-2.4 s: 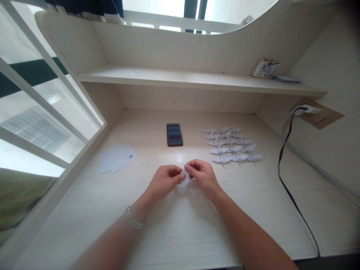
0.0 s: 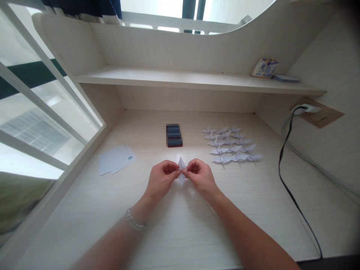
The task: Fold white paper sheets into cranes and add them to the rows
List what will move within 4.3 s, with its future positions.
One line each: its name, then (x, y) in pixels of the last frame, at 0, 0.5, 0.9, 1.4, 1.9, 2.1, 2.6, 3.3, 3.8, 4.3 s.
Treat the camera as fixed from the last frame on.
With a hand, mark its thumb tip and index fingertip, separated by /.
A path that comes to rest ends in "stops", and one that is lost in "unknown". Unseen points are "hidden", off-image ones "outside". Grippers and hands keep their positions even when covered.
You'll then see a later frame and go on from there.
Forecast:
left hand: (182, 171)/(179, 169) (181, 171)/(174, 165) (181, 170)/(173, 165) (180, 166)/(180, 164) (178, 166)/(182, 164) (180, 169)/(180, 163) (181, 171)/(179, 168) (184, 176)/(184, 175) (180, 168)/(180, 169) (182, 170)/(181, 174)
right hand: (182, 171)/(188, 170) (183, 170)/(189, 166) (183, 169)/(189, 166) (186, 169)/(188, 166) (185, 172)/(187, 169) (185, 170)/(186, 168) (183, 168)/(181, 166) (188, 164)/(189, 160) (183, 169)/(186, 162) (184, 170)/(186, 164)

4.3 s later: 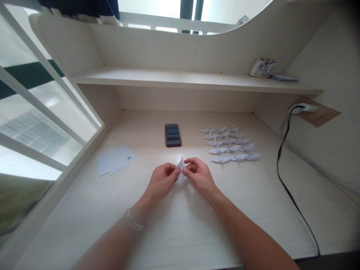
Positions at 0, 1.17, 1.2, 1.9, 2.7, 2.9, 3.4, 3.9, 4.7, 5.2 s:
partly folded white paper: (181, 169) (180, 168) (180, 168) (179, 169) (180, 168) (180, 168) (180, 170) (181, 172) (181, 176) (180, 177)
left hand: (181, 170)/(180, 174) (179, 168)/(176, 165) (179, 168)/(176, 165) (179, 170)/(176, 164) (180, 170)/(178, 165) (180, 169)/(178, 163) (180, 170)/(180, 166) (181, 171)/(180, 168) stops
right hand: (183, 169)/(185, 163) (183, 169)/(184, 166) (183, 168)/(184, 165) (182, 170)/(183, 166) (183, 169)/(181, 165) (183, 168)/(181, 165) (183, 169)/(182, 166) (182, 171)/(181, 167) (183, 171)/(181, 169) (182, 173)/(181, 170)

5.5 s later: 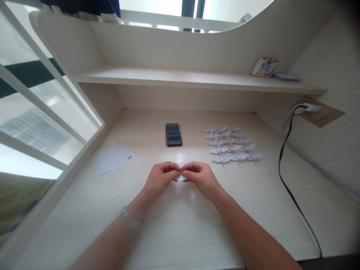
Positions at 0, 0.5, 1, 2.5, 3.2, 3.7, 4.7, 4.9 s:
left hand: (180, 173)/(182, 172) (181, 173)/(181, 170) (180, 172)/(182, 168) (181, 172)/(180, 167) (181, 171)/(180, 168) (179, 169)/(176, 165) (181, 173)/(181, 168) (179, 175)/(181, 170)

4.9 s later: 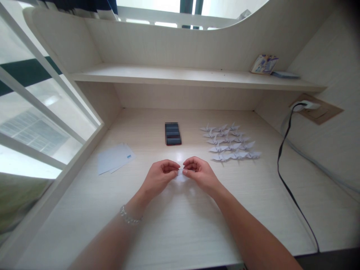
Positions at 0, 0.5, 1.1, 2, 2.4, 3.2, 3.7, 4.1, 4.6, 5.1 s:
partly folded white paper: (181, 175) (181, 173) (182, 178) (182, 176) (182, 178) (181, 175) (181, 173) (182, 173) (182, 173) (180, 165)
left hand: (178, 173)/(180, 169) (181, 171)/(181, 168) (181, 174)/(179, 170) (178, 173)/(179, 170) (180, 174)/(179, 171) (177, 172)/(179, 168) (177, 170)/(178, 167) (177, 171)/(179, 166) (178, 171)/(179, 167) (175, 165)/(175, 162)
right hand: (184, 172)/(184, 166) (184, 171)/(183, 166) (186, 176)/(184, 172) (186, 174)/(185, 169) (188, 176)/(185, 172) (187, 171)/(186, 168) (187, 169)/(185, 165) (187, 168)/(185, 166) (189, 169)/(186, 166) (191, 163)/(187, 161)

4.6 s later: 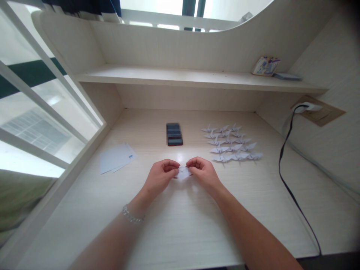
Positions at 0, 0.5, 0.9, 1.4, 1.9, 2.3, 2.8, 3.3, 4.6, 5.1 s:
partly folded white paper: (183, 173) (181, 165) (181, 163) (181, 169) stops
right hand: (190, 169)/(187, 166) (192, 163)/(189, 161) (183, 166)/(181, 161) (185, 167)/(181, 166) (184, 171)/(182, 169) (184, 171)/(182, 169) (185, 169)/(183, 167) (185, 169)/(183, 167) stops

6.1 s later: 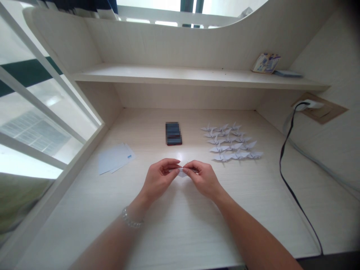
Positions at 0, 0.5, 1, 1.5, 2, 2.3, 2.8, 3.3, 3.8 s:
left hand: (179, 171)/(180, 163) (177, 172)/(180, 169) (179, 173)/(180, 170) (179, 174)/(180, 171) (179, 173)/(179, 171) (179, 172)/(178, 170) (178, 176)/(182, 172) (175, 170)/(178, 164) (182, 171)/(179, 161)
right hand: (186, 170)/(183, 171) (184, 172)/(181, 174) (186, 174)/(181, 176) (188, 175)/(184, 176) (190, 175)/(183, 175) (186, 173)/(184, 174) (186, 175)/(185, 179) (188, 171)/(185, 174) (187, 169)/(186, 172)

